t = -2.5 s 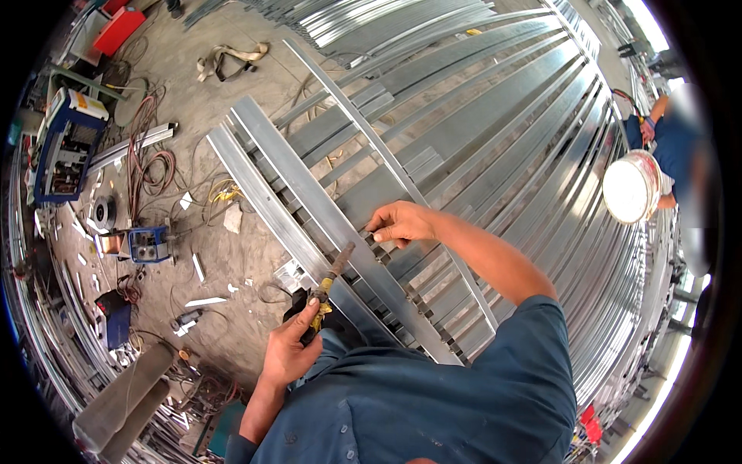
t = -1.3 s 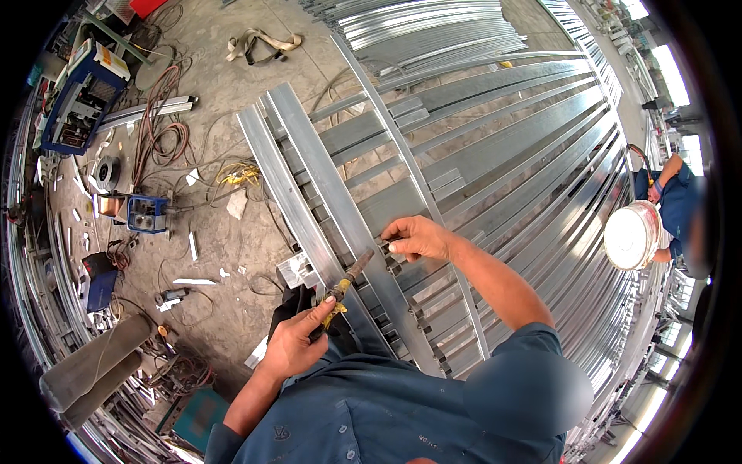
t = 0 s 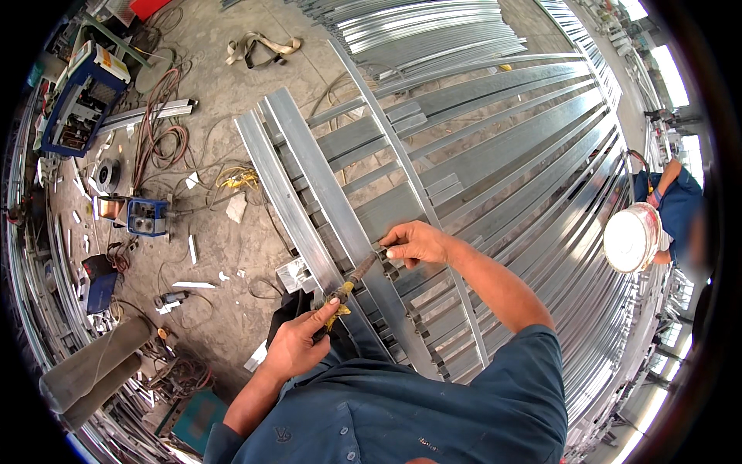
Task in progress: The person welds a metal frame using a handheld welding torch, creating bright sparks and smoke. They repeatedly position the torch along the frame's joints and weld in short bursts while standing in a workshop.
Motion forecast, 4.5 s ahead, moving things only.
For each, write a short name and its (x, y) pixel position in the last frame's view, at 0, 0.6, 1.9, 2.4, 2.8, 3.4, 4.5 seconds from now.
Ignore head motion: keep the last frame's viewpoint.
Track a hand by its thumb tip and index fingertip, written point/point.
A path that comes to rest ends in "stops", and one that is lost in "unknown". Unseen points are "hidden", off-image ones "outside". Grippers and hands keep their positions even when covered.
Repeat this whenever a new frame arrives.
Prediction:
welding torch with yellow tape: (345, 289) (348, 293) (348, 299) (352, 301) (347, 298) (316, 282) (288, 253)
left hand: (324, 336)/(338, 301) (328, 340)/(345, 304) (330, 340)/(345, 303) (336, 339)/(345, 300) (327, 343)/(338, 308) (307, 335)/(307, 300) (288, 308)/(280, 269)
right hand: (388, 254)/(383, 249) (388, 254)/(383, 249) (396, 253)/(394, 244) (399, 249)/(394, 243) (391, 255)/(391, 247) (389, 251)/(391, 244) (434, 178)/(441, 163)

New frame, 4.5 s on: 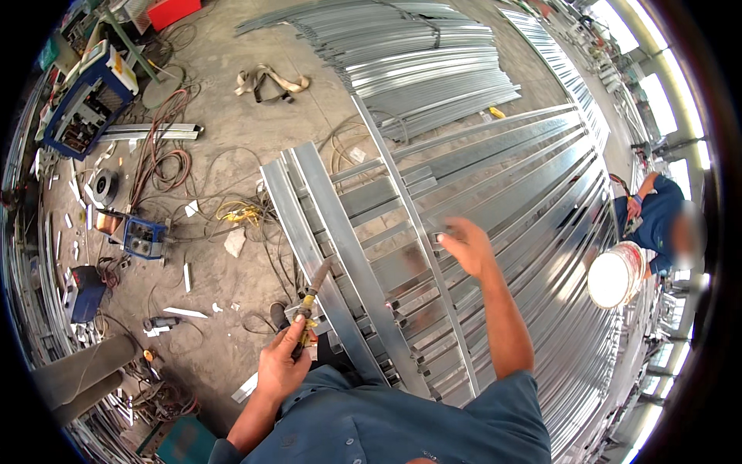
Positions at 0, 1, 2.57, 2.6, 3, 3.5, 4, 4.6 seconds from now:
welding torch with yellow tape: (308, 300) (305, 298) (318, 296) (319, 297) (327, 298) (333, 295) stops
small square metal piece: (439, 238) (368, 258) (368, 258) (367, 257) (368, 259) (368, 258) (369, 259) hidden
left hand: (305, 350)/(302, 315) (301, 348)/(296, 311) (308, 345)/(308, 308) (308, 346)/(310, 308) (311, 348)/(314, 309) (317, 344)/(324, 305) (319, 346)/(323, 306) (321, 341)/(329, 306)
right hand: (441, 238)/(446, 222) (370, 261)/(366, 252) (370, 261)/(365, 253) (370, 261)/(365, 253) (369, 262)/(366, 253) stops

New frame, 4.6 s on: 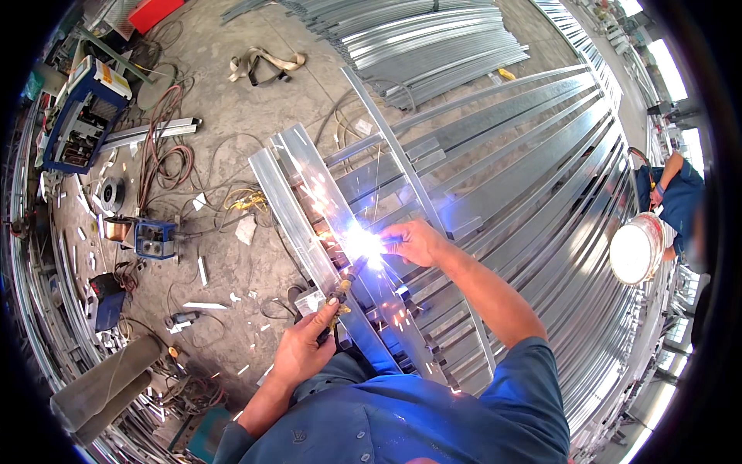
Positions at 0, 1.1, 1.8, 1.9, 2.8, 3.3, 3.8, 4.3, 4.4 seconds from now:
welding torch with yellow tape: (343, 287) (344, 292) (350, 290) (349, 292) (310, 299) (295, 303) (290, 289) (291, 278) (294, 278)
small square metal piece: hidden hidden hidden hidden hidden (460, 230) (365, 220) (370, 225) (368, 225)
left hand: (330, 338)/(335, 302) (331, 344)/(337, 305) (336, 341)/(345, 304) (336, 342)/(346, 303) (307, 354)/(304, 317) (294, 359)/(288, 322) (291, 347)/(281, 308) (292, 338)/(283, 297) (295, 337)/(287, 296)
right hand: (383, 247)/(379, 240) (378, 247)/(377, 239) (399, 241)/(388, 233) (397, 244)/(388, 233) (454, 218)/(462, 205) (454, 230)/(473, 211) (371, 214)/(377, 209) (376, 228)/(369, 217) (379, 234)/(367, 218)

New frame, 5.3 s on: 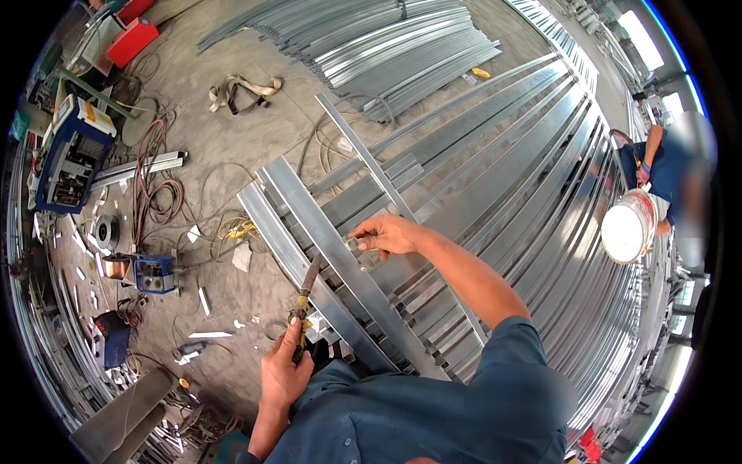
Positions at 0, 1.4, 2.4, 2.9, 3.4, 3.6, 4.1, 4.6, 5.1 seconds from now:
welding torch with yellow tape: (301, 302) (319, 290) (321, 289) (321, 288) (323, 288) (323, 288) (324, 288) (320, 286) (325, 283)
left hand: (305, 354)/(294, 316) (314, 342)/(308, 303) (316, 343)/(311, 303) (315, 341)/(311, 302) (315, 341)/(313, 302) (316, 340)/(314, 300) stops

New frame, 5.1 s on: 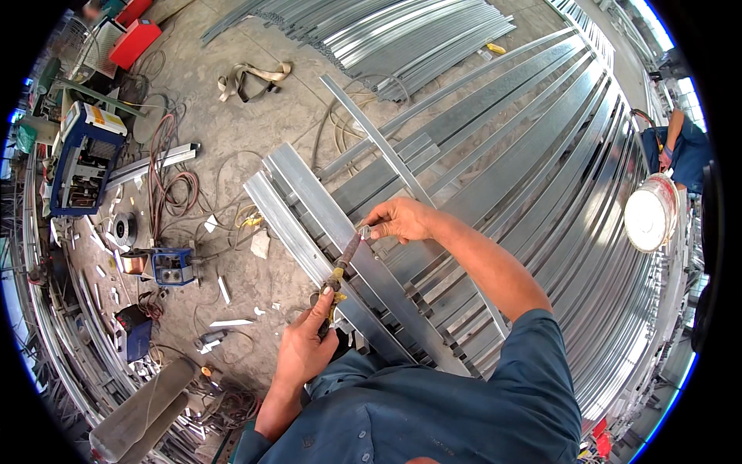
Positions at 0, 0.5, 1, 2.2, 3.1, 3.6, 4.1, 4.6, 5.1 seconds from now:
welding torch with yellow tape: (337, 274) (338, 275) (330, 277) (294, 289) (199, 264) (218, 244) (249, 237) stops
small square metal piece: (365, 232) (365, 231) (364, 230) (356, 220) stops
small square metal piece: hidden hidden hidden (424, 163) (340, 189) (342, 189) (335, 192) (331, 190) (339, 165)
left hand: (329, 333)/(328, 289) (327, 333)/(329, 288) (328, 334)/(324, 292) (303, 343)/(288, 306) (218, 324)/(192, 284) (234, 303)/(210, 262) (257, 295)/(238, 250) (263, 297)/(245, 252) (263, 298)/(244, 254)
right hand: (369, 237)/(364, 228) (368, 234)/(368, 230) (367, 237)/(365, 228) (422, 174)/(435, 147) (349, 187)/(344, 180) (337, 184)/(343, 184) (337, 192)/(336, 190) (333, 193)/(329, 186) (341, 167)/(340, 165)

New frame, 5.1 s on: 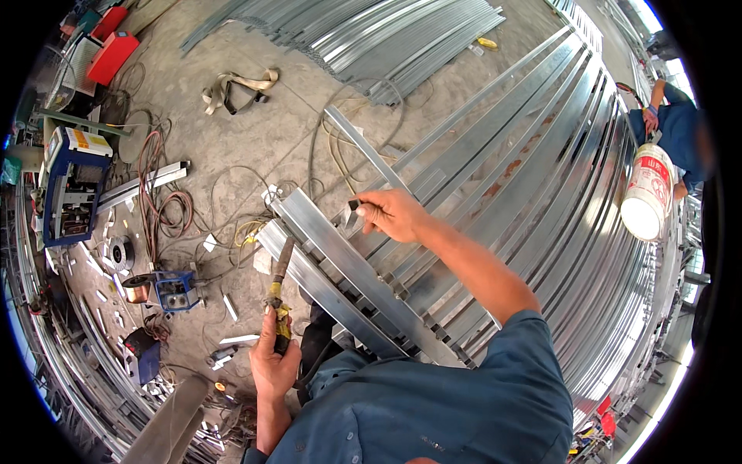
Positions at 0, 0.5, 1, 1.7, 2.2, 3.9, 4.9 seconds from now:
welding torch with yellow tape: (275, 290) (281, 283) (277, 280) (272, 279) (267, 279) (282, 295) (312, 287)
small square metal piece: (354, 206) (348, 218) (360, 223) hidden hidden (356, 229) (353, 229)
left hand: (292, 344)/(268, 306) (294, 337)/(274, 302) (291, 333)/(270, 298) (287, 333)/(266, 295) (284, 332)/(261, 296) (298, 346)/(276, 313) (316, 341)/(303, 304)
right hand: (357, 211)/(354, 205) (354, 226)/(344, 207) (361, 229)/(359, 212) (359, 235)/(360, 226) (358, 239)/(361, 232) (365, 234)/(350, 223) (362, 233)/(348, 222)

